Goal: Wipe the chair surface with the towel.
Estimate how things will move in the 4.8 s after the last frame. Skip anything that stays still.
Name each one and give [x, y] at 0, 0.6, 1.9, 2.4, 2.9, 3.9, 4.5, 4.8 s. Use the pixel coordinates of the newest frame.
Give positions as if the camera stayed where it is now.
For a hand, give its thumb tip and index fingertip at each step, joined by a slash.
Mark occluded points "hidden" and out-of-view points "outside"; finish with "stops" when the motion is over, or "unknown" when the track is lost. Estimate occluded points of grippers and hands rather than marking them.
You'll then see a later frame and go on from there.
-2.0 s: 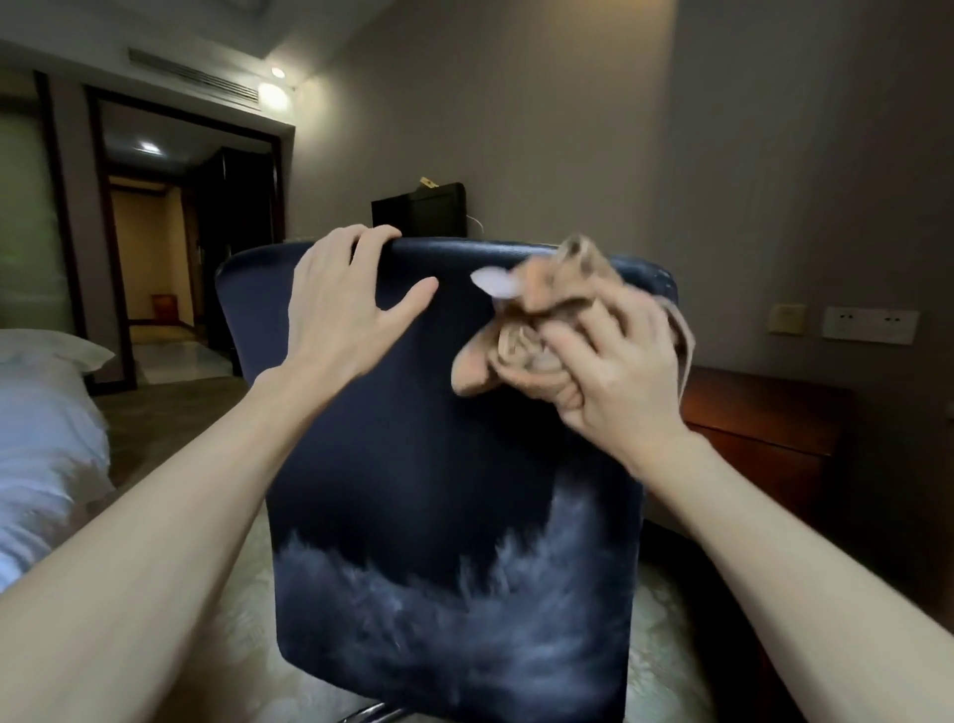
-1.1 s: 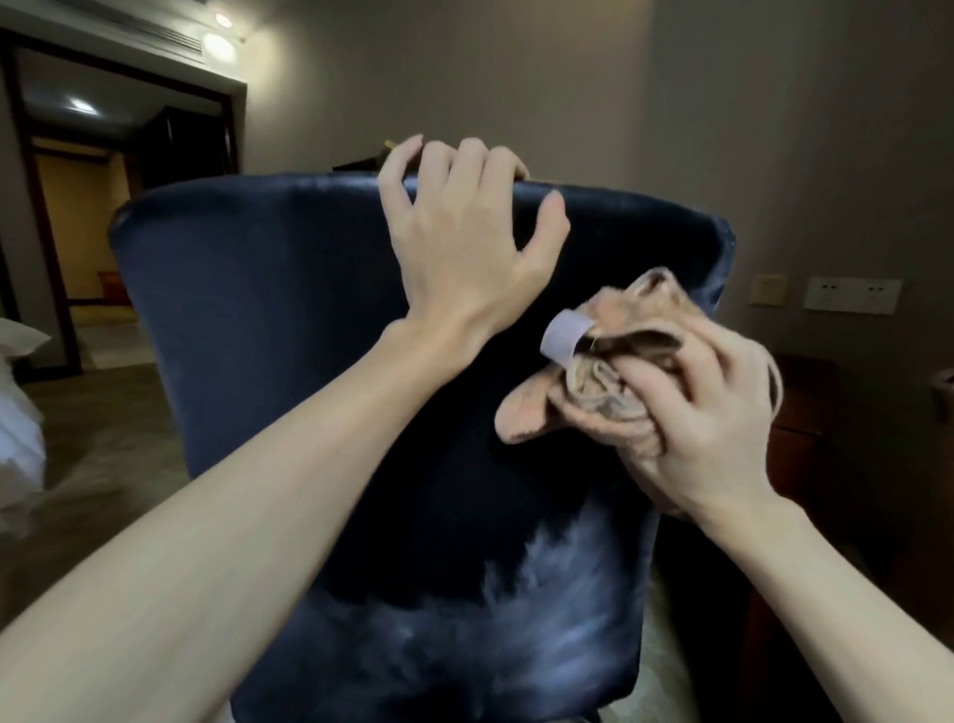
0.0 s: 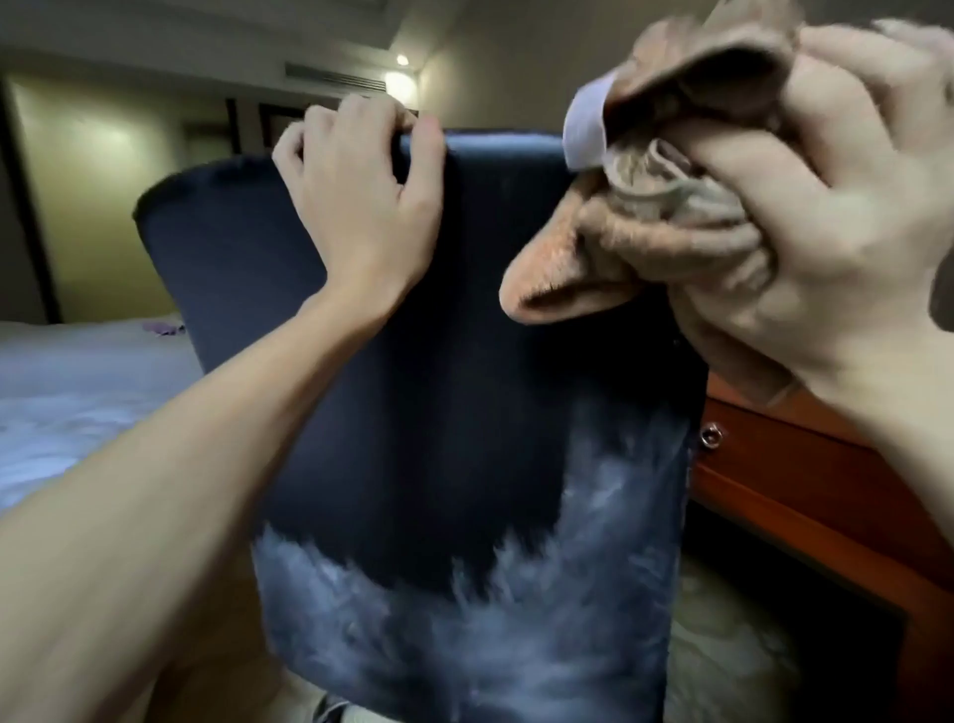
beige towel: [686, 194] [579, 419] [493, 475] [599, 342] [534, 507] [547, 530] [559, 523] [539, 549]
black swivel office chair: [455, 432] [440, 456] [395, 456] [434, 450] [438, 429] [432, 485] [415, 467] [415, 467]
left hand: [408, 107]/[402, 146] [436, 119]/[426, 153] [406, 174]/[369, 120] [449, 197]/[399, 113] [276, 85]/[232, 14] [500, 315]/[448, 205] [448, 320]/[379, 218] [470, 336]/[381, 227]
right hand: [707, 167]/[703, 101] [562, 434]/[569, 393] [482, 479]/[475, 448] [596, 340]/[596, 301] [519, 516]/[518, 485] [536, 531]/[532, 495] [549, 536]/[547, 491] [532, 542]/[528, 518]

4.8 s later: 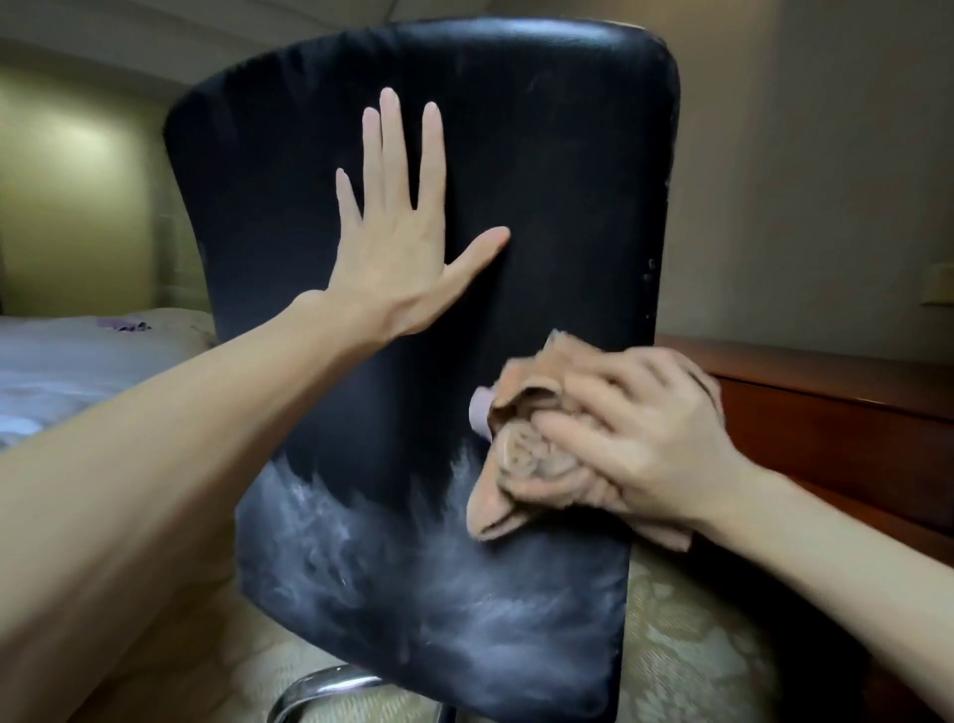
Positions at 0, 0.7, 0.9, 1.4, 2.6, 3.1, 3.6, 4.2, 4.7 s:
beige towel: [559, 435] [541, 543] [542, 562] [549, 390] [462, 526] [479, 305] [441, 393] [397, 128] [445, 397]
black swivel office chair: [432, 365] [445, 371] [456, 365] [465, 369] [435, 377] [427, 392] [429, 393] [430, 401] [493, 392]
left hand: [500, 226]/[422, 113] [526, 239]/[458, 131] [545, 242]/[481, 131] [519, 289]/[477, 192] [370, 423]/[360, 364] [357, 415]/[363, 366] [342, 410]/[354, 368] [269, 383]/[310, 375] [219, 437]/[211, 427]
right hand: [552, 427]/[547, 407] [519, 545]/[514, 530] [528, 541]/[520, 546] [540, 405]/[529, 368] [459, 533]/[463, 532] [481, 298]/[474, 295] [454, 415]/[431, 393] [406, 173]/[388, 130] [453, 410]/[435, 386]

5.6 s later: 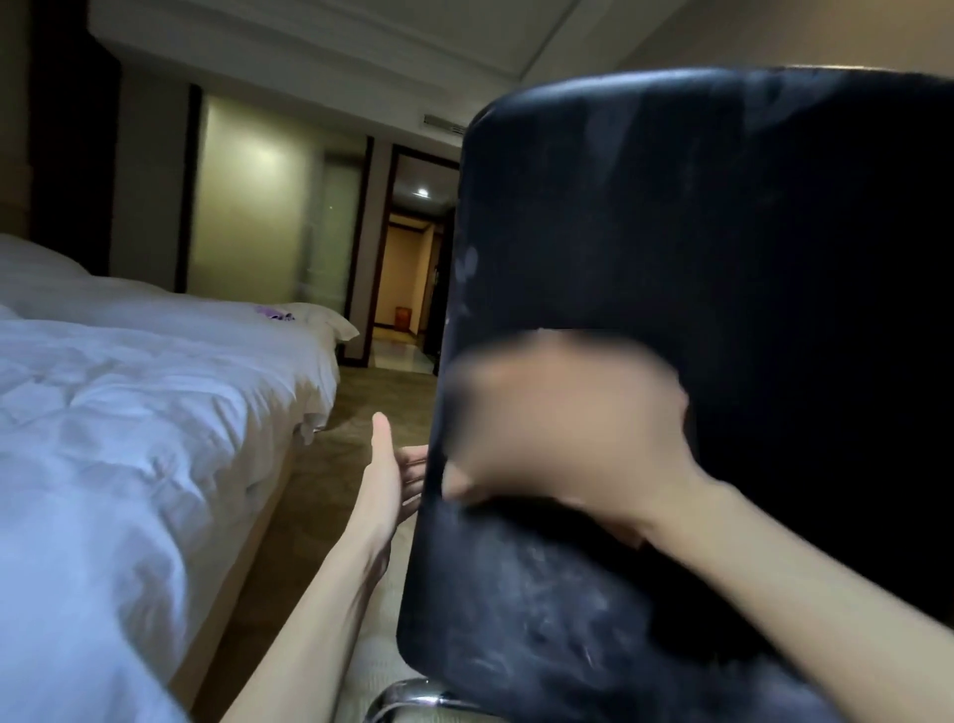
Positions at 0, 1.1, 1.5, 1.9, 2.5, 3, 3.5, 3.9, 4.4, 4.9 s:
beige towel: [537, 425] [459, 538] [505, 472] [467, 642] [499, 507] [451, 680] [463, 601] [435, 686] [462, 645] [434, 638]
black swivel office chair: [701, 440] [679, 438] [672, 429] [659, 435] [644, 438] [642, 434] [629, 445] [614, 448] stops
left hand: [379, 417]/[444, 450] [375, 433]/[456, 480] [379, 429]/[456, 477] [385, 427]/[455, 475] [388, 425]/[456, 482] [403, 442]/[454, 473] [415, 489]/[453, 515] [442, 503]/[447, 529] [390, 464]/[447, 524] [428, 480]/[426, 513]
right hand: [522, 450]/[518, 408] [471, 563]/[453, 524] [491, 495]/[491, 470] [473, 699]/[448, 659] [494, 543]/[491, 504] outside/[430, 688] [464, 675]/[434, 617] outside/[430, 717] [440, 692]/[424, 645] [433, 673]/[419, 659]

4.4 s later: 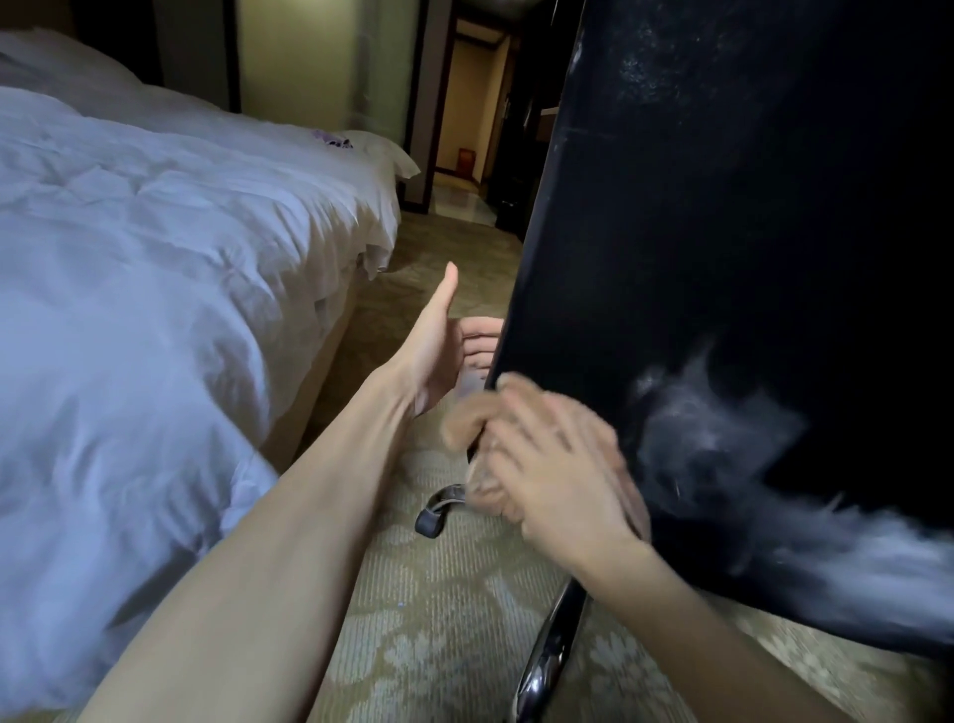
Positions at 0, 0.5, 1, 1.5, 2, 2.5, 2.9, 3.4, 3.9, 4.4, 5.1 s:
beige towel: [529, 455] [502, 444] [488, 485] [552, 531] [657, 293] [555, 507] [628, 335] [590, 485] [700, 299] [688, 383] [699, 376]
black swivel office chair: [753, 268] [763, 259] [771, 250] [751, 260] [771, 251] [820, 236] [822, 219] [822, 223] [828, 208] [799, 242] [821, 243]
left hand: [464, 267]/[522, 341] [510, 282]/[500, 328] [529, 307]/[511, 349] [501, 299]/[504, 317] [505, 309]/[503, 316] [507, 304]/[503, 319] [514, 312]/[474, 289] [553, 306]/[515, 340] [554, 319]/[517, 359] [543, 329]/[508, 360] [554, 292]/[520, 350]
right hand: [505, 490]/[490, 450] [500, 473]/[486, 460] [515, 534]/[476, 505] [542, 560]/[536, 555] [658, 350]/[640, 287] [555, 563]/[526, 531] [641, 382]/[629, 332] [595, 524]/[586, 497] [716, 353]/[696, 285] [684, 409]/[692, 390] [698, 402]/[684, 379]

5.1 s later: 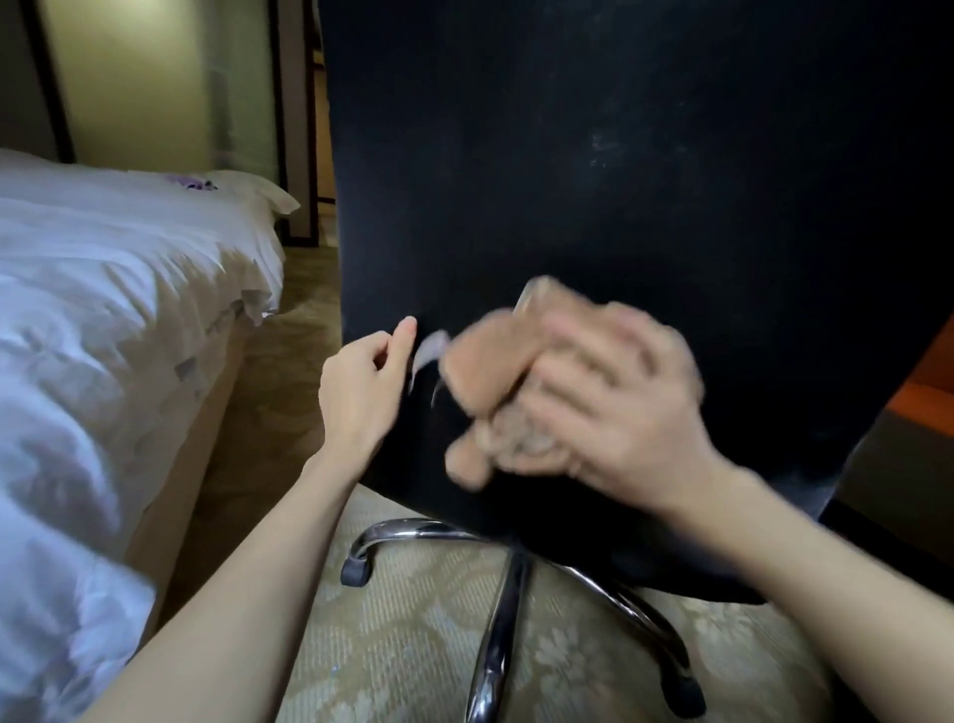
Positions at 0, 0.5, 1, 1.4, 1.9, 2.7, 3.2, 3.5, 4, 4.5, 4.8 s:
beige towel: [537, 380] [586, 393] [531, 579] [504, 546] [580, 420] [550, 564] [648, 405] [559, 586] [684, 323] [559, 584] [590, 549]
black swivel office chair: [619, 246] [620, 250] [602, 249] [598, 253] [613, 229] [593, 244] [581, 250] [585, 251] [574, 236] [575, 255] [577, 253]
left hand: [407, 321]/[385, 382] [466, 304]/[432, 354] [462, 305]/[439, 351] [454, 305]/[441, 352] [440, 302]/[430, 336] [457, 324]/[450, 361] [500, 327]/[495, 385] [516, 341]/[512, 384] [493, 321]/[479, 379] [529, 328]/[523, 395] [523, 308]/[531, 386]
right hand: [539, 405]/[526, 385] [586, 418]/[586, 407] [536, 584]/[524, 578] [521, 590]/[506, 583] [604, 427]/[573, 422] [561, 570]/[541, 560] [634, 411]/[635, 405] [578, 608]/[577, 606] [685, 342]/[656, 313] [578, 616]/[555, 606] [590, 563]/[583, 562]

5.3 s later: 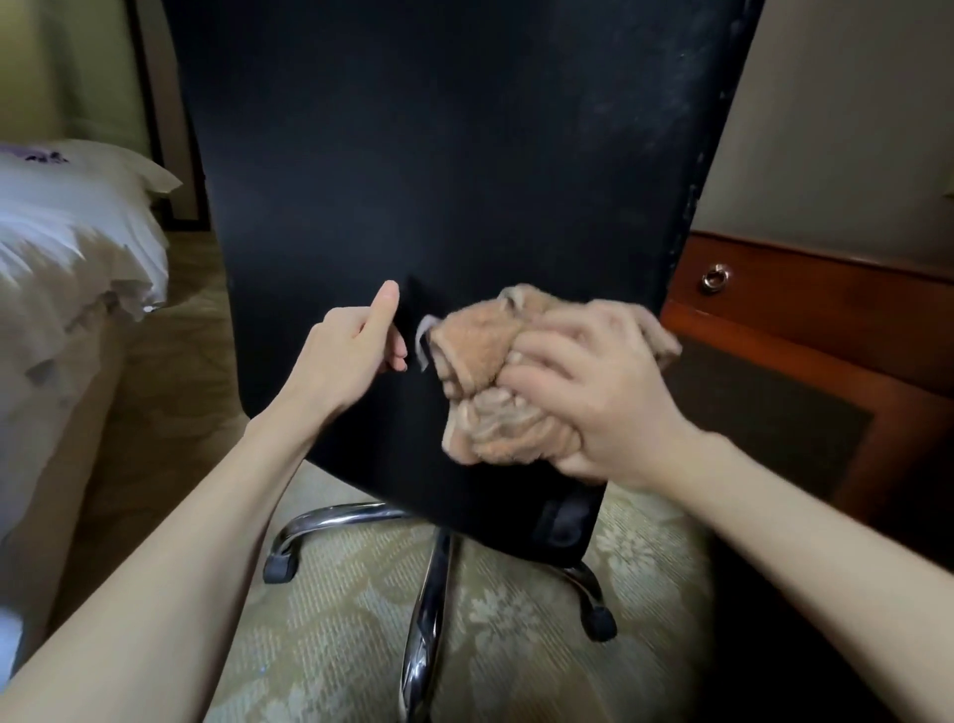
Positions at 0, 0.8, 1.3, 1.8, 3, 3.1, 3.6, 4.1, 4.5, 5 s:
beige towel: [522, 376] [521, 307] [414, 580] [392, 276] [346, 319] [284, 104] [308, 108] outside [380, 213] outside
black swivel office chair: [444, 224] [424, 217] [376, 208] [367, 230] [337, 209] [338, 235] [339, 244] [340, 237] [343, 223] [377, 208]
left hand: [390, 284]/[404, 357] [384, 289]/[366, 324] [359, 243]/[371, 320] [348, 322]/[356, 322] [261, 239]/[334, 304] [276, 248]/[336, 311] [297, 225]/[344, 285] [313, 235]/[338, 309] [343, 278]/[340, 329] [433, 304]/[407, 341]
right hand: [541, 417]/[512, 375] [525, 312]/[511, 299] [421, 581]/[418, 588] [384, 285]/[381, 243] [339, 304]/[322, 285] [281, 88]/[276, 61] [323, 157]/[295, 92] outside [425, 270]/[396, 234] outside

